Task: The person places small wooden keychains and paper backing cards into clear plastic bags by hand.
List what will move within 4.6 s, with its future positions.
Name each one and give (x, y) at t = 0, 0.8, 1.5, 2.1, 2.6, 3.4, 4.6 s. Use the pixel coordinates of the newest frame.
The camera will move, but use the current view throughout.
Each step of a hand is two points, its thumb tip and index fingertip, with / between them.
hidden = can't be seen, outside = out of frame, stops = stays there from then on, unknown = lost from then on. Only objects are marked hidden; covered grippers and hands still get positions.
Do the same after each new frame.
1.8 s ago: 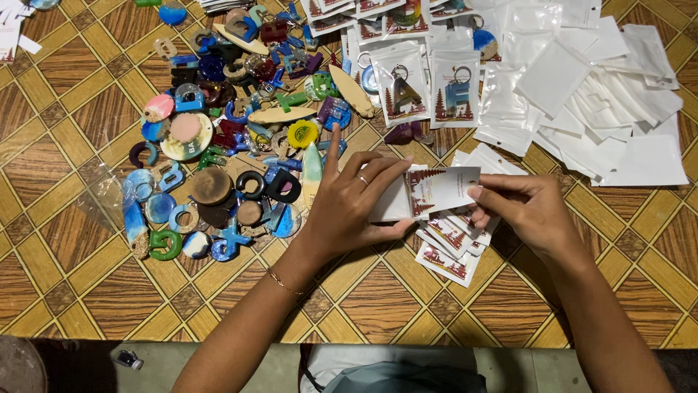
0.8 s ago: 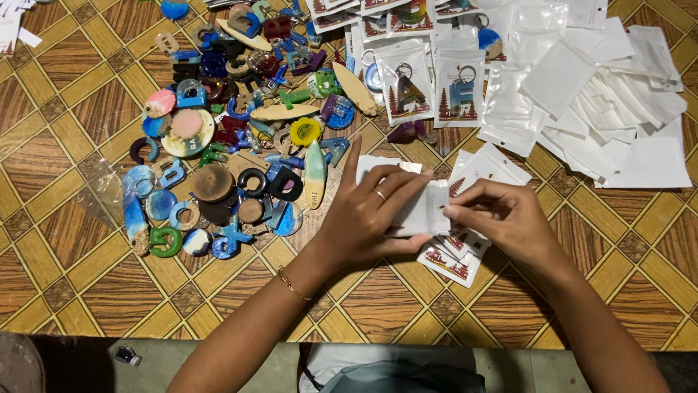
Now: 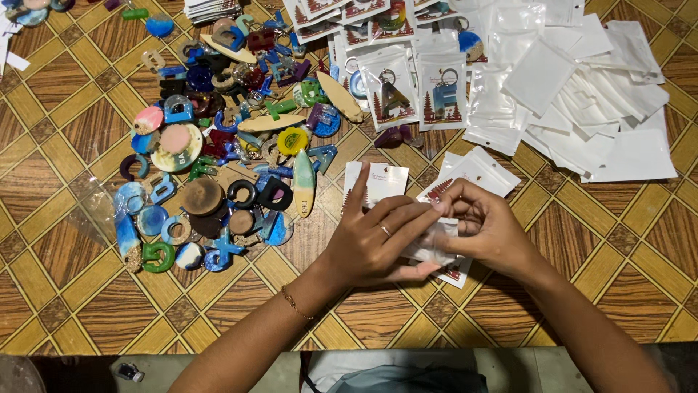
clear plastic bag with white back: (425, 238) (492, 195) (484, 175) stops
paper backing card with red trees: (423, 238) (484, 199) (485, 194) (485, 194) (485, 194) (485, 194) hidden
clear plastic bag with white back: (626, 156) (626, 156) (628, 155) (633, 156) (393, 175) (396, 199) (366, 180)
paper backing card with red trees: (376, 183) (376, 183) (376, 183) (376, 183) hidden hidden (429, 149)
left hand: (446, 259)/(441, 205) (391, 191)/(377, 151) (394, 199)/(393, 165) (393, 197)/(408, 198) (369, 173)/(376, 180) (422, 235)/(409, 170) (390, 202)/(360, 139)
right hand: (429, 241)/(440, 213) (503, 163)/(501, 149) (665, 159)/outside (615, 139)/(600, 153) (431, 210)/(438, 191) (424, 211)/(420, 204) (455, 164)/(456, 149)

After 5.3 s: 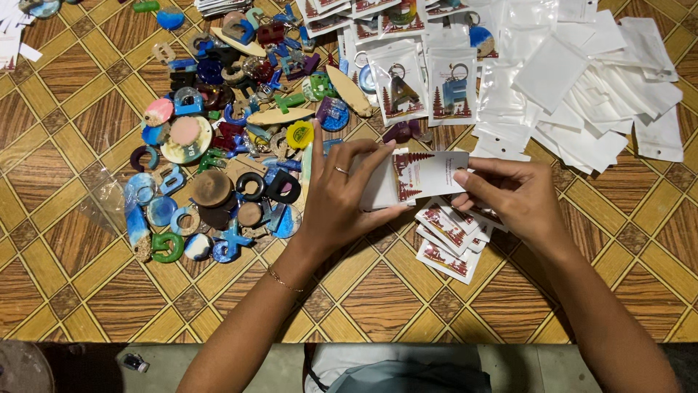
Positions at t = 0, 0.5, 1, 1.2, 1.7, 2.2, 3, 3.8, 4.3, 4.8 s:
clear plastic bag with white back: (384, 183) (381, 184) (388, 187) (396, 191) (406, 202) (422, 217) (390, 178) (374, 170) (379, 175) (379, 175)
paper backing card with red trees: (430, 175) (431, 179) (423, 184) (410, 191) (408, 205) (418, 220) (383, 181) (363, 175) (368, 180) (368, 181)
green letter T keychain: (289, 102) (289, 102) (289, 102) (289, 102) (289, 102) (289, 102) (289, 102) (297, 91) (296, 92) (285, 70)
left hand: (409, 207)/(393, 143) (412, 207)/(397, 144) (417, 212)/(402, 148) (423, 219)/(407, 153) (433, 239)/(422, 171) (435, 250)/(432, 188) (394, 206)/(361, 193) (395, 197)/(363, 144) (398, 205)/(369, 146) (399, 204)/(370, 146)
right hand: (462, 180)/(459, 162) (465, 187)/(460, 169) (453, 189)/(449, 171) (443, 200)/(438, 178) (434, 215)/(438, 201) (435, 218)/(444, 187) (287, 112)/(287, 102) (280, 73)/(279, 69) (283, 86)/(281, 76) (292, 80)/(275, 63)

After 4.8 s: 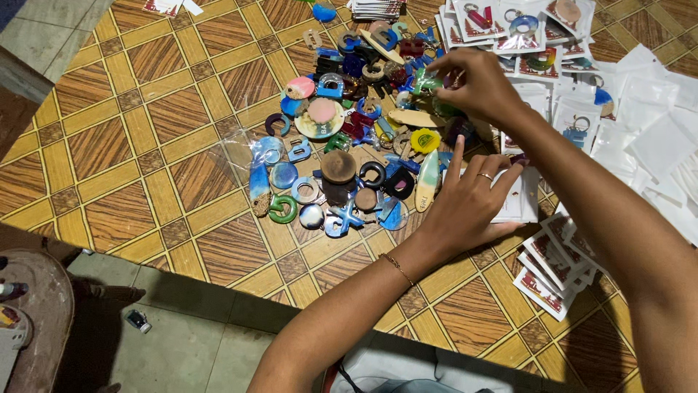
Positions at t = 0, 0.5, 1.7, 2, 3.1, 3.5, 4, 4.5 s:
clear plastic bag with white back: (514, 195) (516, 194) (535, 203) (537, 208) (539, 176) (565, 40) (567, 11) (561, 20)
paper backing card with red trees: (509, 196) (512, 196) (530, 206) (531, 211) (527, 182) (556, 52) (563, 17) (558, 26)
green letter T keychain: (429, 82) (539, 118) (524, 208) (514, 217) (523, 182) (548, 55) (562, 15) (561, 20)
left hand: (522, 227)/(518, 166) (527, 224)/(518, 166) (550, 230)/(548, 172) (551, 237)/(553, 177) (523, 197)/(507, 178) (517, 186)/(498, 145) (517, 196)/(518, 156) (493, 197)/(512, 165)
right hand: (438, 92)/(429, 73) (521, 143)/(554, 106) (553, 211)/(558, 217) (571, 209)/(544, 213) (538, 217)/(555, 169) (571, 71)/(582, 62) (581, 43)/(592, 22) (621, 160)/(621, 152)

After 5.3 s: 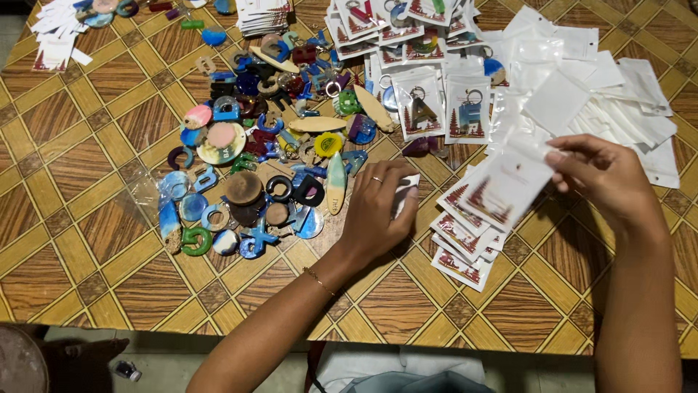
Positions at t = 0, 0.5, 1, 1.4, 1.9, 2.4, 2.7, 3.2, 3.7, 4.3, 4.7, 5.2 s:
clear plastic bag with white back: (508, 183) (433, 166) (409, 183) (393, 185) (397, 184) (401, 182) (403, 182) (354, 151) (397, 176) (403, 175) (408, 179) (411, 186)
paper backing card with red trees: (503, 190) (422, 168) (397, 186) (373, 192) hidden hidden hidden (339, 160) (389, 180) (397, 176) (403, 181) (406, 188)
purple letter A keychain: (419, 147) hidden hidden hidden hidden hidden hidden (412, 151) (442, 158) (432, 169) (430, 178) (409, 193)
left hand: (414, 193)/(414, 176) (440, 211)/(385, 131) (443, 220)/(412, 147) (428, 207)/(401, 150) (406, 195)/(400, 167) (398, 199)/(393, 183) (393, 204)/(388, 194) (384, 161)/(342, 124) (421, 194)/(395, 145) (423, 193)/(398, 144) (427, 199)/(405, 150) (434, 209)/(415, 157)
right hand: (548, 159)/(547, 146) (475, 181)/(482, 176) (449, 198)/(452, 189) (449, 178)/(451, 166) (338, 174)/(329, 158) (289, 158)/(277, 149) (299, 121)/(284, 112) (426, 151)/(422, 137) (461, 157)/(460, 139) (449, 179)/(455, 166) (453, 185)/(456, 171) (441, 193)/(433, 188)

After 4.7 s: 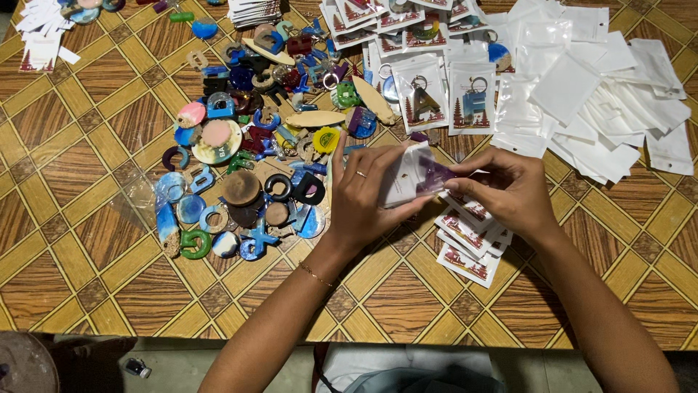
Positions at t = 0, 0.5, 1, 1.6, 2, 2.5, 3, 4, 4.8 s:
clear plastic bag with white back: (408, 178) (411, 186) (417, 186) (450, 167) (453, 172) (420, 136) (489, 12) outside outside
paper backing card with red trees: (402, 181) (405, 189) (412, 190) (446, 178) (448, 183) (420, 149) (486, 19) outside outside
purple letter A keychain: (432, 175) (410, 192) (411, 194) (443, 179) (444, 185) (420, 151) (488, 16) outside outside
plastic bag with backing card inside: (471, 196) (471, 196) (471, 196) (471, 196) (471, 196) (471, 196) (471, 196) (471, 196) (489, 191)
left hand: (428, 196)/(404, 146) (436, 207)/(415, 153) (444, 222)/(421, 151) (416, 181)/(416, 187) (416, 180)/(416, 188) (393, 162)/(398, 166) (388, 166)/(395, 152) (380, 167)/(392, 152) (395, 179)/(407, 166)
right hand: (455, 181)/(459, 166) (444, 191)/(434, 185) (435, 202)/(425, 179) (473, 153)/(469, 147) (459, 164)/(459, 158) (440, 186)/(438, 169) (497, 32)/(514, 19) (516, 104)/(519, 104) (525, 158)/(524, 162)

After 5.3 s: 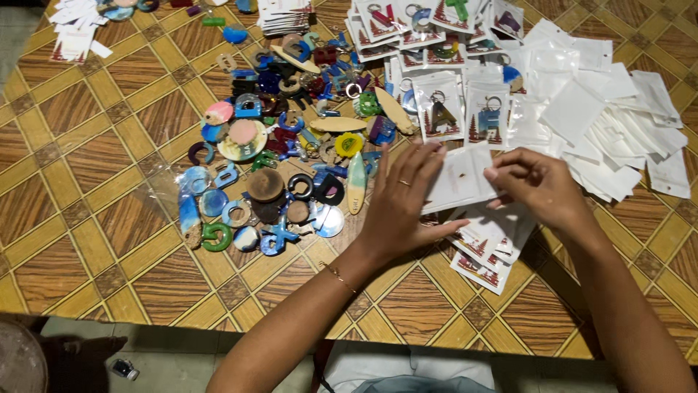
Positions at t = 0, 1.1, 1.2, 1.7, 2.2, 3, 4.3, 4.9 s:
plastic bag with backing card inside: (456, 180) (424, 199) (424, 197) (431, 191) (431, 197) (425, 202) hidden (432, 207)
dark red letter keychain: (325, 56) (325, 56) (326, 56) (310, 123) (315, 133) (315, 133) (315, 133) hidden
left hand: (469, 225)/(444, 149) (441, 215)/(425, 170) (439, 215)/(425, 171) (448, 214)/(427, 169) (447, 227)/(419, 183) (440, 222)/(412, 190) (432, 215)/(413, 211) (438, 219)/(417, 208)
right hand: (492, 177)/(490, 173) (354, 64)/(337, 46) (352, 70)/(326, 48) (350, 126)/(301, 111) (338, 62)/(312, 36) (328, 67)/(307, 41) (221, 205)/(199, 189) (274, 170)/(257, 178)

